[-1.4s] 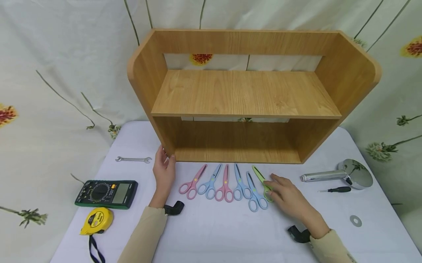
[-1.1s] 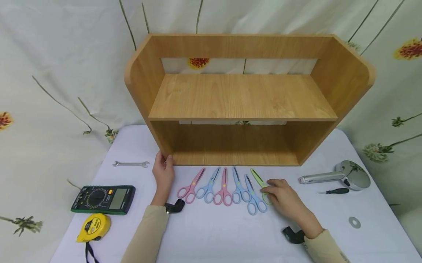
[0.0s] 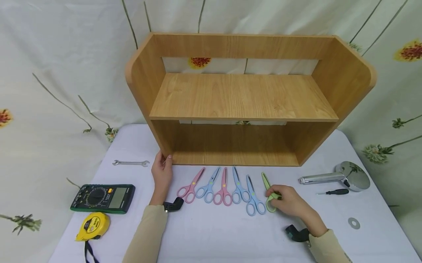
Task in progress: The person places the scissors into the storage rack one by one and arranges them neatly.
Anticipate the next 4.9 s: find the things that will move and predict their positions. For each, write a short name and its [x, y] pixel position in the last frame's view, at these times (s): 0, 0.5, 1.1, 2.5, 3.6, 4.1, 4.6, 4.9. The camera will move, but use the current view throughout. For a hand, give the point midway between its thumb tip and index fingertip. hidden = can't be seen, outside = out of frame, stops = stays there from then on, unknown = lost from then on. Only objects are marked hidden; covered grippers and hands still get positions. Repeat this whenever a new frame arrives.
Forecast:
green scissors: [270, 192] [268, 191] [218, 143] [166, 96] stops
right hand: [260, 199] [257, 198] [211, 153] [158, 103] [174, 108] [229, 155] [244, 195] [247, 194]

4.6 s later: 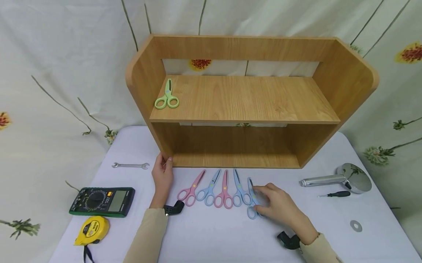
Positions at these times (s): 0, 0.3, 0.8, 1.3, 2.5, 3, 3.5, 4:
blue scissors: [254, 199] [254, 199] [261, 196] [261, 197] [256, 184] [247, 141] [210, 93] [191, 96]
right hand: [245, 197] [248, 197] [253, 195] [249, 198] [246, 191] [240, 152] [198, 101] [180, 100]

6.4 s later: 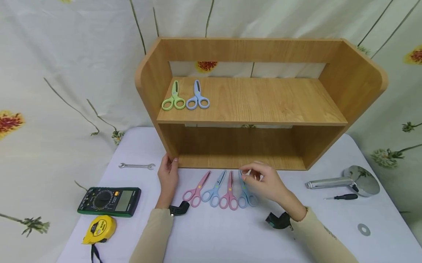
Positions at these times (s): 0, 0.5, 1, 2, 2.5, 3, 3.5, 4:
blue scissors: [245, 191] [245, 192] [246, 193] [250, 191] [245, 189] [246, 158] [231, 102] [221, 96]
right hand: [233, 173] [236, 194] [238, 192] [239, 196] [236, 197] [239, 173] [218, 116] [207, 104]

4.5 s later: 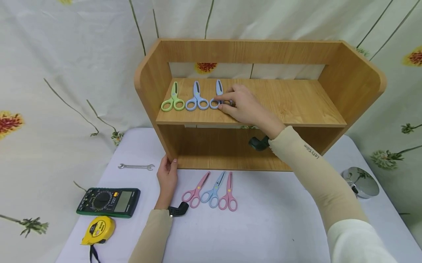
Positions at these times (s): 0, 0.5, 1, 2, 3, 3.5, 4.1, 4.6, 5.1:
pink scissors: [229, 194] [229, 194] [229, 194] [229, 194] [238, 191] [240, 195] [239, 195] [238, 197] [234, 181]
right hand: [208, 104] [209, 105] [212, 110] [222, 199] [233, 198] [232, 199] [232, 203] [230, 206] [226, 193]

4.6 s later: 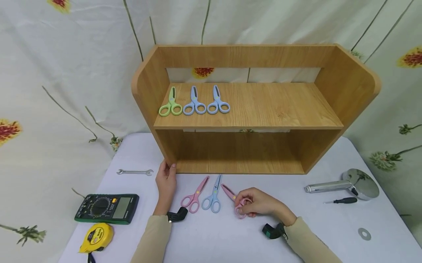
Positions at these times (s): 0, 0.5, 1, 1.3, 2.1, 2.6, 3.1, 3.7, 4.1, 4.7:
pink scissors: [237, 201] [232, 184] [238, 129] [243, 100] stops
right hand: [229, 210] [225, 197] [228, 145] [229, 115] [231, 107] [231, 107] [231, 106] [233, 114] [212, 174] [201, 209]

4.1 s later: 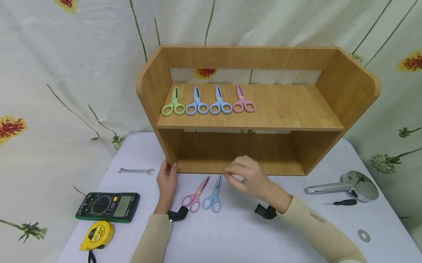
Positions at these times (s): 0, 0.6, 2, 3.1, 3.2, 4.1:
blue scissors: [214, 196] [214, 196] [227, 201] [231, 197] [231, 198] [271, 119]
right hand: [214, 173] [202, 209] [221, 208] [222, 205] [222, 205] [260, 129]

